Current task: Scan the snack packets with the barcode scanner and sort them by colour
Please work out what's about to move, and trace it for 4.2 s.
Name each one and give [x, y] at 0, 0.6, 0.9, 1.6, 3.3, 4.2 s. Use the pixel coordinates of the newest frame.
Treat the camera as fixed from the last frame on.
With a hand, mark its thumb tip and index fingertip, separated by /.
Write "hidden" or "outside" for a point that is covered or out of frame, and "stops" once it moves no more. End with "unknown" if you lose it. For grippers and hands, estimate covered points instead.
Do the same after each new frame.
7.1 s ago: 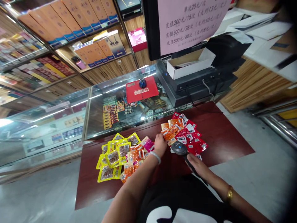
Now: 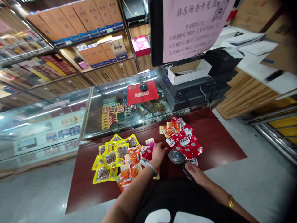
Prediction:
black handheld barcode scanner: hidden [184, 157] [177, 154] [178, 149] [175, 153] [181, 152]
red snack packet: [172, 141] [169, 150] [164, 151] [151, 142] [158, 153] [158, 153]
orange snack packet: [164, 130] [164, 130] [164, 130] [164, 130] [144, 139] [146, 137]
orange snack packet: hidden hidden hidden [168, 126] [168, 126] [169, 133]
left hand: [166, 148]/[163, 144] [173, 152]/[168, 149] [169, 156]/[163, 151] [162, 140]/[161, 131] [155, 138]/[153, 131] [165, 136]/[165, 138]

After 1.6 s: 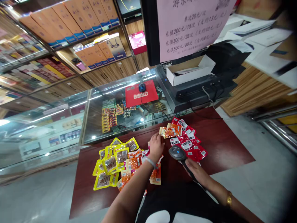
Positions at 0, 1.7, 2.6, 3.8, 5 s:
black handheld barcode scanner: [180, 155] [177, 159] [182, 158] [188, 166] [188, 169]
red snack packet: [151, 146] [159, 158] [159, 158] hidden hidden
orange snack packet: [164, 132] [144, 143] [146, 140] stops
orange snack packet: [171, 131] [171, 131] [169, 138] [144, 152] hidden
orange snack packet: hidden [175, 142] [175, 142] [179, 149] [159, 140]
left hand: [163, 144]/[161, 135] [155, 143]/[153, 135] [166, 139]/[166, 142] [174, 152]/[172, 149] [174, 152]/[169, 141]
right hand: [185, 160]/[181, 165] [184, 164]/[178, 163] [186, 163]/[181, 165] [194, 172]/[188, 172] [194, 176]/[188, 176]

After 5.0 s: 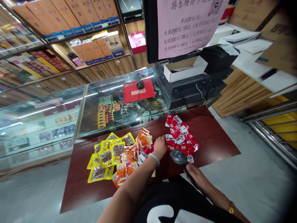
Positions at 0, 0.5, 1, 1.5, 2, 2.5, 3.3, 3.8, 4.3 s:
black handheld barcode scanner: [181, 159] [183, 160] [170, 158] [177, 156] [188, 155] [183, 150] [173, 151] [171, 151] [186, 144]
red snack packet: [170, 141] [168, 140] [155, 141] [143, 146] [145, 145] [145, 145] [145, 145] [145, 145] hidden
red snack packet: hidden hidden hidden hidden [171, 133] [168, 139] [158, 146] [152, 151] hidden
left hand: [168, 146]/[164, 136] [168, 143]/[166, 143] [152, 143]/[154, 146] [158, 140]/[156, 135] [176, 142]/[175, 139] [168, 143]/[162, 137] [158, 152]/[154, 148] [144, 150]/[141, 146] [173, 124]/[170, 119]
right hand: [186, 165]/[180, 166] [188, 165]/[182, 167] [175, 162]/[170, 162] [182, 161]/[177, 163] [193, 159]/[187, 164] [188, 153]/[182, 155] [178, 156]/[174, 160] [177, 155]/[171, 157] [191, 147]/[183, 150]

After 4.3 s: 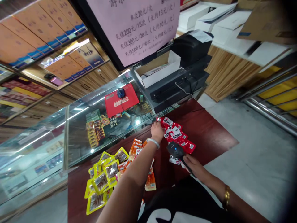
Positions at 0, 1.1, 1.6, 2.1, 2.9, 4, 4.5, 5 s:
black handheld barcode scanner: [178, 152] [160, 164] [160, 166] [175, 151] [166, 157] hidden [188, 170] [191, 171]
red snack packet: [160, 123] [145, 151] [141, 157] stops
red snack packet: hidden [157, 128] [157, 128] [160, 123] hidden [155, 152] stops
left hand: [163, 129]/[160, 124] [143, 153]/[143, 158] [139, 160]/[136, 154] [162, 129]/[155, 126] unknown
right hand: [183, 156]/[177, 158] [165, 168]/[164, 172] [165, 169]/[164, 173] [179, 155]/[175, 159] [171, 160]/[170, 165] unknown

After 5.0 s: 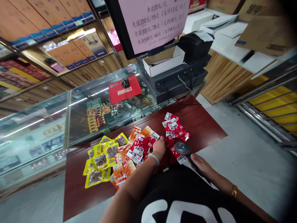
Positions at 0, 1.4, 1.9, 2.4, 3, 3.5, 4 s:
black handheld barcode scanner: [184, 151] hidden [177, 150] [170, 153] [184, 148] [189, 147] [179, 146]
red snack packet: [168, 142] [158, 158] stops
red snack packet: [177, 154] [181, 156] [158, 142] [150, 144] stops
red snack packet: hidden [171, 135] [171, 135] [171, 135] [171, 134] [174, 128] [161, 132]
left hand: [167, 146]/[164, 140] [182, 156]/[187, 156] [158, 140]/[156, 138] [148, 144]/[146, 142] [171, 134]/[171, 136] [178, 130]/[176, 132] [162, 135]/[160, 138]

